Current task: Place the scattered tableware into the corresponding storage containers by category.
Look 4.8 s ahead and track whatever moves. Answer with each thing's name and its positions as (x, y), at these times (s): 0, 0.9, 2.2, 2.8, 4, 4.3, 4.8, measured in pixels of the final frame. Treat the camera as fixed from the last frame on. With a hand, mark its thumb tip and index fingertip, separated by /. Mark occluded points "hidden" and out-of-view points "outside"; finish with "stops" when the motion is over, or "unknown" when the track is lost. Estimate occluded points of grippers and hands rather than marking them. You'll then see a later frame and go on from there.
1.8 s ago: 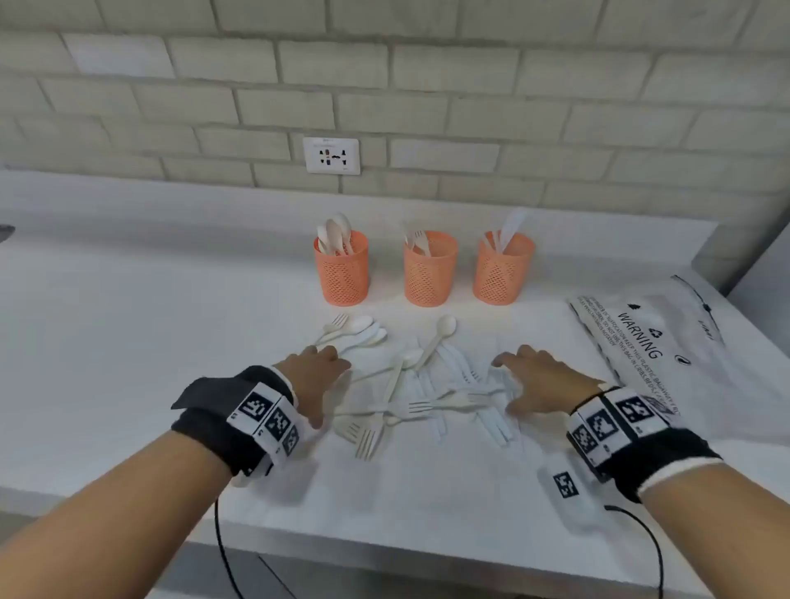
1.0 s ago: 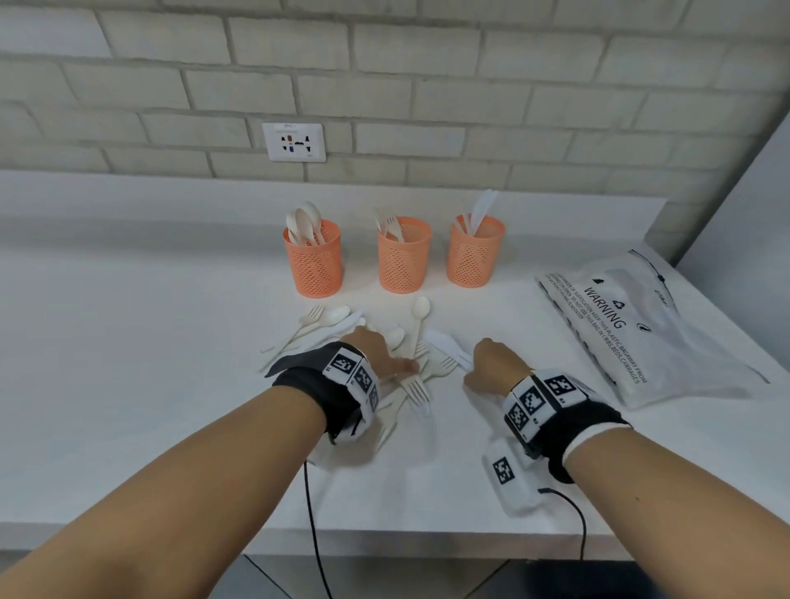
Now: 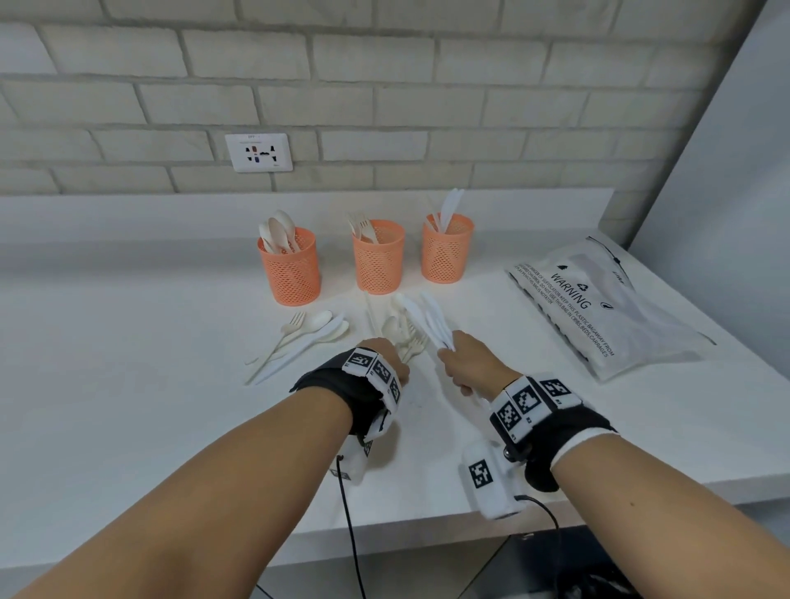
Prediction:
bunch of cream plastic forks: (395, 333) (349, 277) (312, 255) (361, 226) (389, 211) (387, 208) (394, 224)
bunch of white plastic knives: (432, 324) (367, 264) (350, 282) (401, 244) (429, 201) (455, 190) (476, 182)
white plastic knife: hidden hidden (418, 303) (460, 154) (463, 195) hidden hidden
left hand: (402, 365)/(388, 368) (383, 274)/(388, 281) (344, 246)/(340, 249) (389, 217)/(387, 227) (416, 204)/(414, 217) (413, 213)/(411, 221) (422, 260)/(411, 250)
right hand: (443, 349)/(443, 355) (370, 284)/(371, 289) (429, 313)/(429, 324) (448, 173)/(442, 173) (418, 219)/(405, 221) (434, 202)/(436, 217) (448, 187)/(454, 194)

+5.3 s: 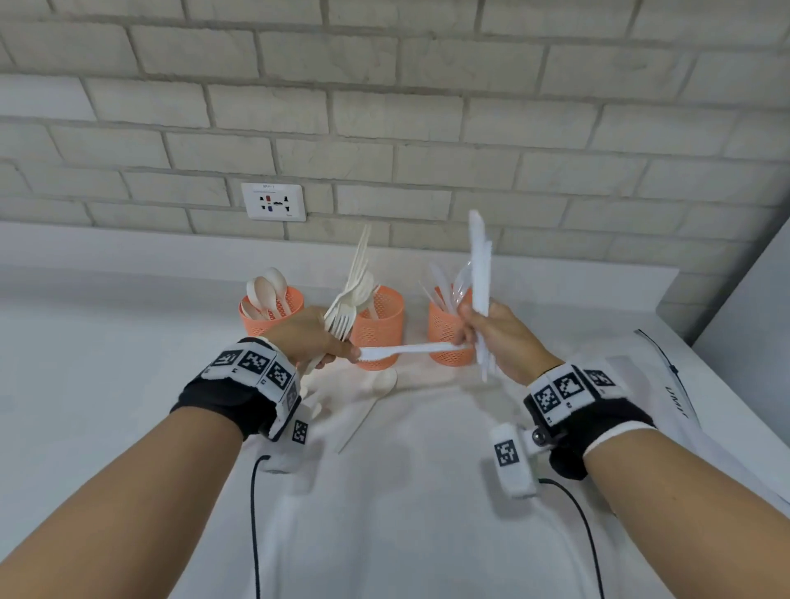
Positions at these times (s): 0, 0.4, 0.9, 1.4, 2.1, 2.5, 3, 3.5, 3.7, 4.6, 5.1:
bunch of cream plastic forks: (346, 306) (355, 288) (359, 289) (382, 289) (380, 303) (363, 285) (391, 278) (362, 328) (384, 325) (328, 339) (342, 272)
bunch of white plastic knives: (480, 290) (411, 307) (475, 198) (455, 289) stops
cream plastic spoon: hidden hidden hidden hidden hidden hidden (271, 277) (251, 271) (270, 278) (257, 288) (333, 280)
left hand: (358, 360)/(346, 350) (392, 311)/(378, 311) (394, 304)/(378, 312) (413, 309)/(398, 314) (407, 323)/(393, 331) (372, 283)/(380, 310) (293, 275)/(307, 298) (277, 267)/(295, 282) (295, 280)/(309, 295) (283, 288)/(295, 298) (348, 320)/(352, 303)
right hand: (463, 304)/(462, 309) (411, 333)/(402, 323) (459, 224)/(453, 233) (435, 258)/(457, 243) (430, 231)/(420, 235) (368, 277)/(374, 301) (388, 280)/(378, 283) (348, 321)/(334, 344) (355, 316)/(359, 332) (340, 355)/(334, 345) (310, 301)/(326, 298)

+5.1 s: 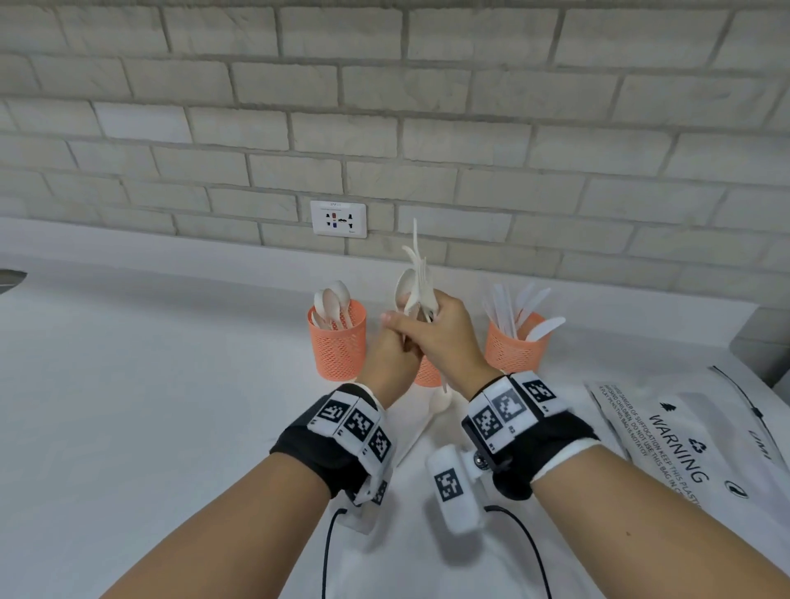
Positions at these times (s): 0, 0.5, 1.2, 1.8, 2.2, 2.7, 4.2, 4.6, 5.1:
bunch of cream plastic forks: (421, 290) (477, 233) (426, 315) stops
cream plastic spoon: (405, 296) (375, 302) (370, 284) (349, 302) (339, 303) (339, 303) hidden hidden hidden
cream plastic spoon: (428, 417) (428, 417) (428, 417) (428, 417) (428, 417) (437, 451) hidden hidden hidden
small bunch of mixed plastic cutlery: hidden (347, 417) (347, 417) (347, 417) (347, 417) (360, 421) (434, 357) (425, 343) (419, 331)
white plastic knife: hidden hidden hidden (326, 428) (326, 428) hidden (457, 320) (533, 264) hidden
left hand: (417, 336)/(420, 319) (381, 324)/(387, 329) (368, 299)/(385, 305) (329, 321)/(308, 303) (309, 359)/(299, 350) (348, 426)/(332, 431) (468, 380)/(439, 352) (427, 344)/(429, 346) (420, 337)/(423, 339)
right hand: (385, 315)/(401, 314) (446, 223)/(453, 239) (396, 243)/(409, 225) (358, 279)/(347, 278) (357, 332)/(358, 340) (430, 443)/(435, 449) (471, 292)/(473, 296) (552, 238)/(557, 210) (479, 280)/(473, 269)

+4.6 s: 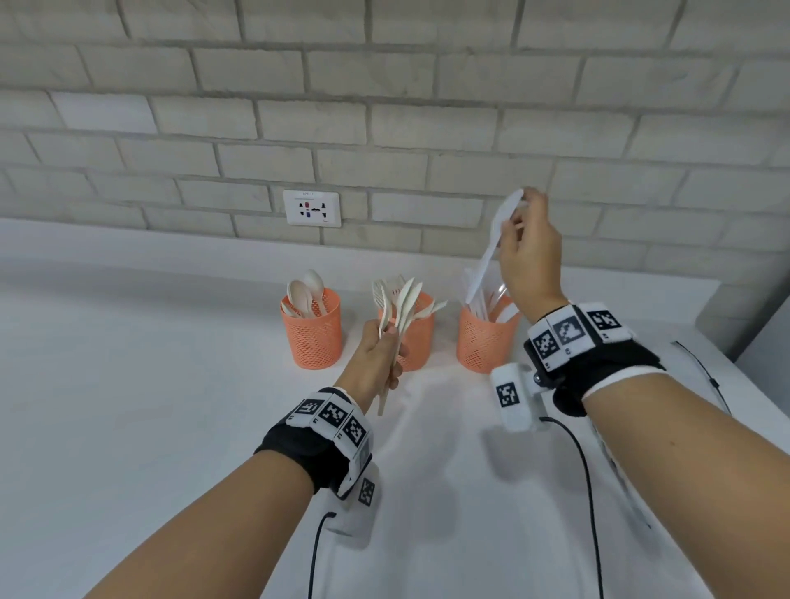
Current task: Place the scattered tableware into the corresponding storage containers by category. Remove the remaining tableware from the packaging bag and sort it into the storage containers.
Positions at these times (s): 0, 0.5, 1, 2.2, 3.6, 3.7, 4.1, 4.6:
white plastic zip bag: (691, 389) (691, 389) (691, 389) (691, 389) (691, 389) (691, 389) outside outside
small bunch of mixed plastic cutlery: (394, 327) (388, 316) (368, 324) (349, 281) (298, 299) stops
left hand: (395, 328)/(398, 330) (388, 321)/(390, 323) (385, 337)/(372, 323) (345, 325)/(337, 275) (498, 390)/(505, 393) (556, 445)/(566, 444) (672, 481)/(682, 470) (573, 309)/(575, 296)
right hand: (512, 219)/(517, 192) (445, 263)/(439, 253) (400, 267)/(391, 267) (329, 272)/(357, 247) (541, 360)/(535, 364) (639, 405)/(643, 391) (692, 444)/(749, 468) (726, 435)/(731, 446)

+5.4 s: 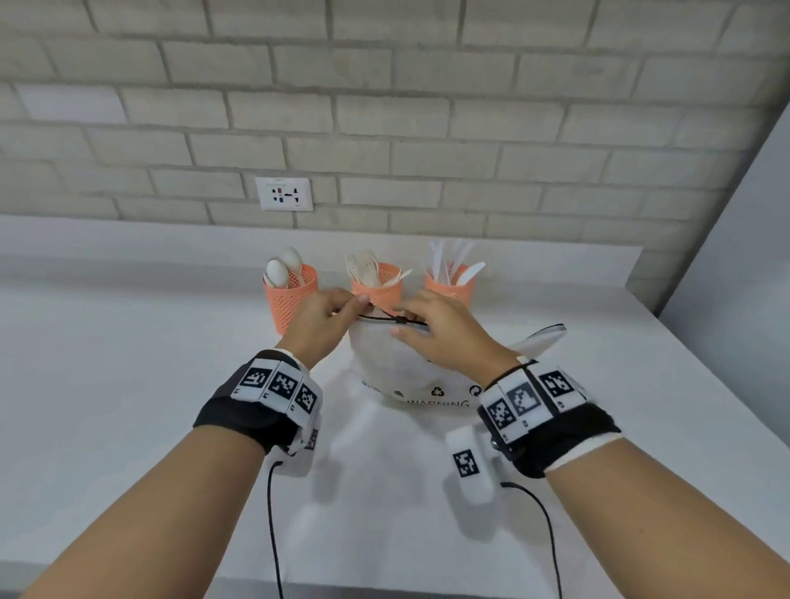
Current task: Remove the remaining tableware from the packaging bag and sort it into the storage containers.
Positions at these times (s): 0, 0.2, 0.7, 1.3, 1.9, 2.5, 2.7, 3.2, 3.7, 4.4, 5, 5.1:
white plastic zip bag: (413, 368) (406, 367) (443, 356) (424, 377) (409, 387) (426, 424) (407, 421) (409, 438) stops
large bunch of mixed plastic cutlery: hidden hidden hidden (415, 383) (405, 347) (461, 295) (456, 304) (409, 289) (413, 251) (409, 242) (403, 254) (399, 254)
left hand: (365, 296)/(371, 310) (361, 310)/(370, 309) (337, 304)/(367, 300) (359, 367)/(399, 301) (358, 325)/(373, 306) (365, 435)/(372, 429) (363, 439)/(345, 429) (387, 363)/(387, 311) (431, 297)/(424, 258) (422, 277)/(422, 270) (427, 296)/(414, 250) (425, 294)/(411, 249)
right hand: (394, 330)/(388, 308) (394, 319)/(404, 316) (570, 329)/(572, 334) (445, 426)/(443, 344) (409, 375)/(403, 355) (443, 336)/(443, 325) (435, 338)/(432, 324) (383, 302)/(382, 293) (394, 274)/(384, 271) (395, 262)/(420, 234) (412, 251)/(414, 251) (411, 250)/(411, 252)

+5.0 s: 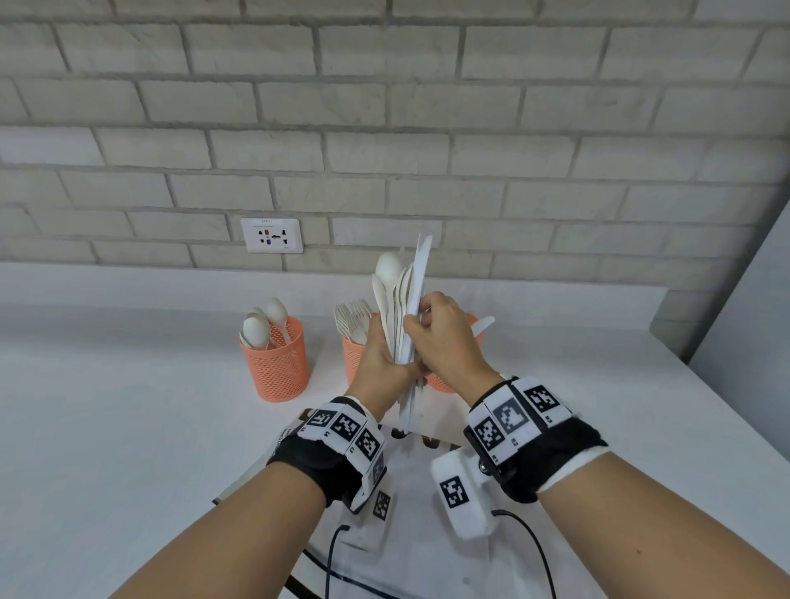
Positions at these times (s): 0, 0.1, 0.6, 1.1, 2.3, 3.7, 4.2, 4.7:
large bunch of mixed plastic cutlery: (399, 315) (394, 314) (392, 312) (391, 312) (367, 316) (370, 312) (369, 313) (377, 315)
few white plastic knives: (417, 290) (415, 296) (418, 293) (418, 299) (434, 292) (445, 323) hidden hidden
white plastic knife: hidden hidden hidden hidden (369, 276) (414, 252) (428, 300) (434, 307)
left hand: (427, 365)/(411, 311) (425, 362)/(407, 308) (413, 370)/(405, 308) (410, 343)/(408, 311) (393, 340)/(401, 320) (405, 338)/(402, 329) (395, 329)/(398, 334) (404, 345)/(403, 323)
right hand: (409, 311)/(411, 309) (407, 309)/(407, 311) (405, 306)/(409, 313) (411, 310)/(409, 315) (432, 284)/(416, 280) (425, 208)/(415, 211) (379, 288)/(386, 283) (397, 300)/(401, 297)

